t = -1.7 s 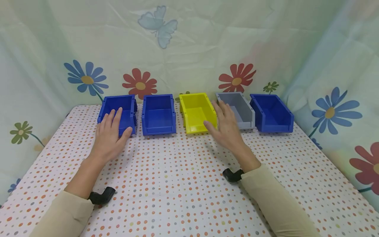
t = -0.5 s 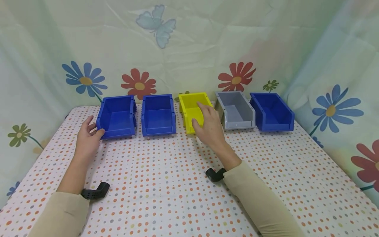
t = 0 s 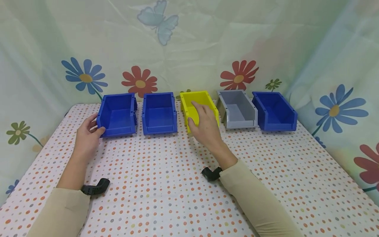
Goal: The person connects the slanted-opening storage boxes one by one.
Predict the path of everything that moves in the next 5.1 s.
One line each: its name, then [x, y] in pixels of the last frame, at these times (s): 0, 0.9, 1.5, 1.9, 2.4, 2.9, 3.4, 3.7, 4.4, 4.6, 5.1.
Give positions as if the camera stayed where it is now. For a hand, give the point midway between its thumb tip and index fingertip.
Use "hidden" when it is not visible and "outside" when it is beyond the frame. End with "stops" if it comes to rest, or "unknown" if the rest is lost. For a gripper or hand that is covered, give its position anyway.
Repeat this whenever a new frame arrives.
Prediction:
blue storage box: [160, 113] [160, 113] [158, 113] [157, 113] [158, 110] [158, 104] stops
right hand: [199, 110] [178, 111] [179, 110] [180, 111] [181, 109] [182, 106] [182, 107] [182, 106] [179, 102] stops

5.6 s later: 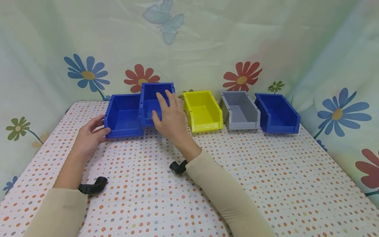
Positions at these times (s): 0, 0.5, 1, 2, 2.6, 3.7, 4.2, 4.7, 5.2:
blue storage box: [157, 104] [157, 104] [159, 104] [159, 104] [159, 106] [159, 110] [159, 112] stops
right hand: [165, 102] [158, 103] [147, 110] [146, 111] [145, 113] [147, 117] [147, 119] stops

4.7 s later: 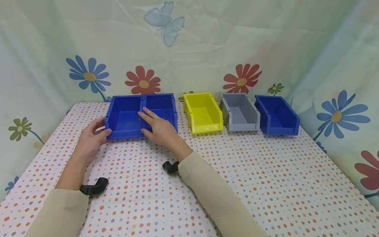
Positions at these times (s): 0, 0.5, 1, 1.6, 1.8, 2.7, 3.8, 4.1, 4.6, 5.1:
right hand: [148, 121] [148, 121] [149, 121] [156, 117] [159, 115] [180, 110] [209, 108] [212, 109] [218, 107] [223, 110]

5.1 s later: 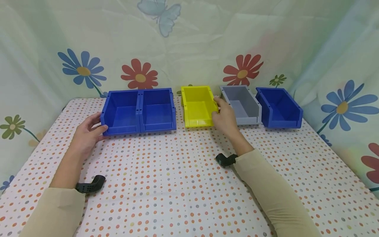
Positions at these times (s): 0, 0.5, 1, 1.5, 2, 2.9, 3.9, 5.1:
yellow storage box: [200, 107] [199, 106] [200, 102] [201, 97] [200, 95] [196, 98] stops
right hand: [223, 104] [222, 105] [223, 103] [225, 99] [225, 98] [221, 99] [219, 96] [193, 100]

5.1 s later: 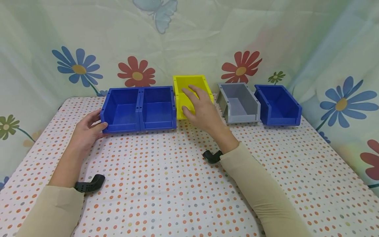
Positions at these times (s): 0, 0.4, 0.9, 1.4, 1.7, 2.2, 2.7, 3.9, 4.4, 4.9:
yellow storage box: [193, 97] [194, 97] [193, 97] [193, 100] [193, 101] [193, 103] [192, 104] stops
right hand: [191, 98] [183, 102] [181, 103] [181, 106] [181, 107] [182, 109] [181, 110] [181, 113] [194, 99] [215, 95]

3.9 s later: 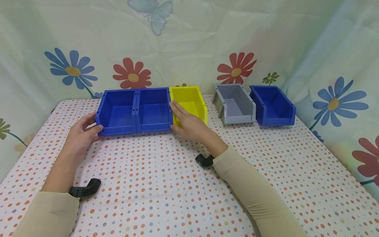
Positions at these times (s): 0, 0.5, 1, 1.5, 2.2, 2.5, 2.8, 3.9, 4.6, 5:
gray storage box: [235, 104] [235, 104] [235, 104] [235, 104] [235, 104] [235, 104] [234, 103] [232, 102] [232, 95] [230, 93]
right hand: [178, 114] [191, 100] [212, 96] [225, 95] [241, 95] [245, 95] [248, 99] [257, 102] [258, 97] [257, 94]

